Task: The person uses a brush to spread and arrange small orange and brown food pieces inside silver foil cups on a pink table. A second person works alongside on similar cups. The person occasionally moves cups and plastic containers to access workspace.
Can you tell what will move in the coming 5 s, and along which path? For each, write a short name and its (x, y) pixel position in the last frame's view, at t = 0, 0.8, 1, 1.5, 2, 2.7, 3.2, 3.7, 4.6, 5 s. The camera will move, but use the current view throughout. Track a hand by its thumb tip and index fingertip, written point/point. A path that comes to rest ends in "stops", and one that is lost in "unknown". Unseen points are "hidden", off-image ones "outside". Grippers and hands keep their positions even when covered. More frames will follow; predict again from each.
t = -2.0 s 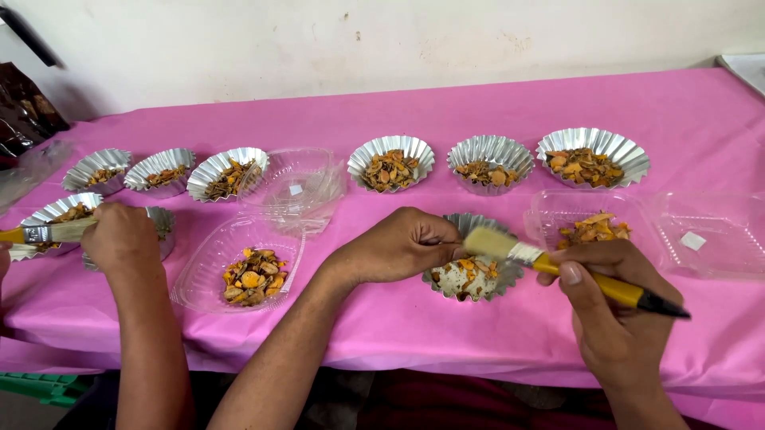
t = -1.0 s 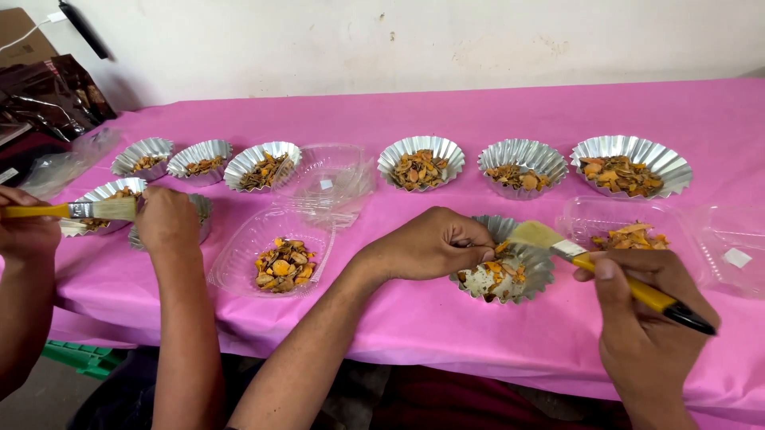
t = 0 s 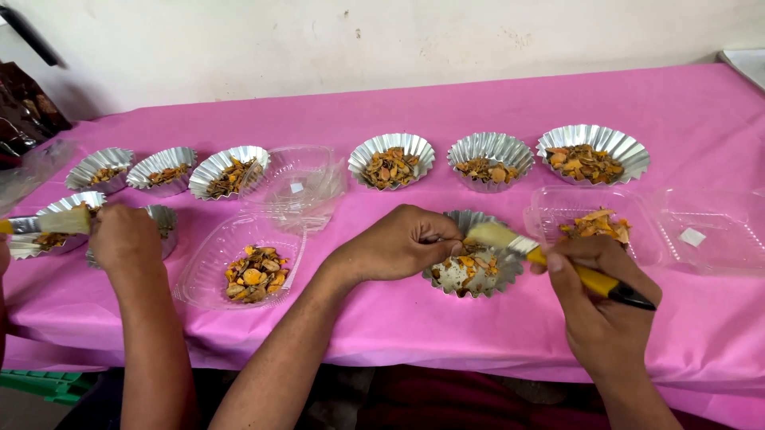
yellow-handled paintbrush: (559, 263) (544, 289) (558, 260) (514, 275) (521, 260) (540, 264) (507, 219) (513, 228) (580, 258) (568, 279)
thin orange dried slice: (467, 242) (459, 237) (464, 228) (452, 226) (455, 229) (459, 229) (469, 224) (486, 219) (468, 240) (466, 248)
left hand: (458, 245)/(443, 265) (455, 235)/(425, 251) (450, 233)/(430, 248) (450, 228)/(423, 241) (454, 229)/(424, 243) (458, 231)/(432, 247) (462, 220)/(459, 240) (489, 219)/(503, 241) (462, 247)/(440, 265) (466, 250)/(447, 269)
right hand: (553, 258)/(547, 260) (544, 281)/(540, 274) (548, 260)/(550, 257) (512, 280)/(510, 270) (519, 265)/(513, 258) (534, 260)/(526, 253) (485, 238)/(480, 229) (489, 231)/(490, 230) (574, 251)/(568, 244) (567, 268)/(564, 258)

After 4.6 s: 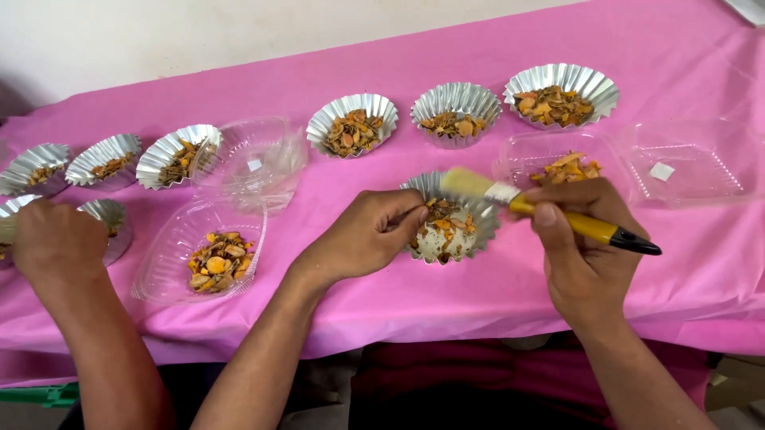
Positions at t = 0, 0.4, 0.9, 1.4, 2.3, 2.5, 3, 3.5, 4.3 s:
yellow-handled paintbrush: (544, 211) (532, 235) (517, 200) (460, 201) (524, 232) (517, 213) (540, 215) (462, 172) (614, 138)
thin orange dried slice: (430, 204) (429, 213) (437, 212) (434, 223) (420, 208) (423, 210) (423, 215) (436, 204) (577, 139)
left hand: (425, 212)/(403, 234) (429, 215)/(412, 237) (434, 220)/(409, 241) (430, 223)/(433, 238) (415, 217)/(400, 243) (414, 221)/(396, 246) (415, 220)/(399, 248) (428, 217)/(404, 242) (432, 233)/(447, 247)
right hand: (537, 205)/(532, 198) (530, 223)/(528, 213) (502, 202)/(497, 200) (444, 226)/(434, 214) (517, 233)/(502, 216) (513, 214)/(498, 206) (549, 197)/(525, 204) (451, 188)/(435, 183) (584, 140)/(578, 142)

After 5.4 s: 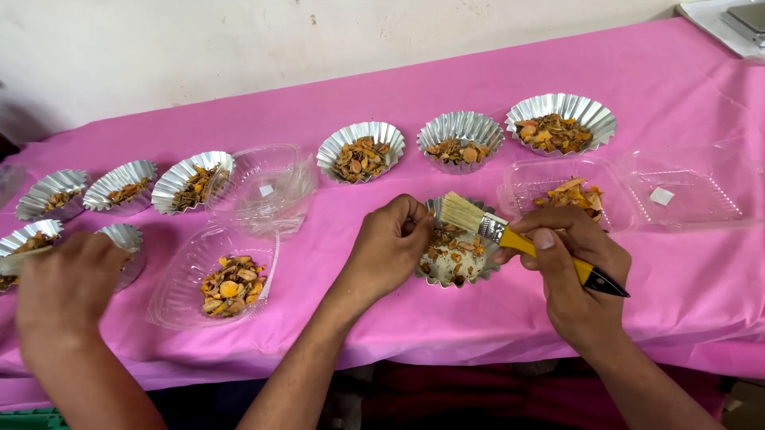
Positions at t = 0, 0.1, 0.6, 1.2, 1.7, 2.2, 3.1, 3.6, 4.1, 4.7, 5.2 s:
yellow-handled paintbrush: (530, 245) (528, 245) (540, 235) (542, 254) (535, 247) (521, 246) (544, 246) (526, 259) (553, 245) (491, 217) (496, 200)
small rounded orange dried slice: (430, 213) (431, 210) (441, 217) (439, 214) (437, 217) (431, 223) (442, 222) (436, 218) (440, 218) (453, 229) (455, 223)
left hand: (429, 220)/(423, 236) (432, 217)/(425, 238) (441, 220)/(437, 241) (440, 217)/(445, 232) (438, 218)/(445, 233) (436, 222)/(440, 236) (440, 225)/(443, 241) (434, 226)/(439, 242) (437, 225)/(432, 245) (448, 232)/(451, 249) (446, 218)/(450, 235)
right hand: (536, 229)/(518, 229) (537, 230)/(518, 229) (556, 227)/(528, 223) (560, 235)/(521, 239) (565, 236)/(524, 233) (542, 226)/(507, 228) (570, 234)/(531, 232) (544, 240)/(509, 248) (579, 223)/(536, 233) (477, 230)/(448, 209) (479, 226)/(472, 224)

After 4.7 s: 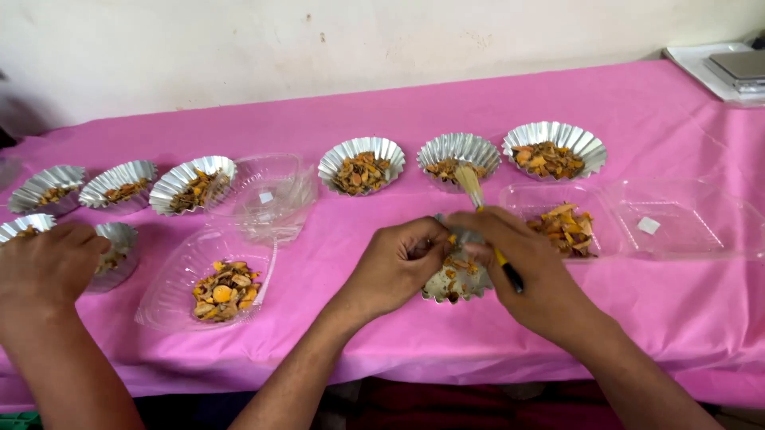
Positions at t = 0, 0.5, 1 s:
yellow-handled paintbrush: (489, 229) (494, 213) (488, 231)
left hand: (447, 242)/(448, 259) (446, 229)/(449, 245) (442, 230)/(432, 252)
right hand: (475, 241)/(448, 220) (477, 238)/(471, 236) (474, 256)/(464, 244)

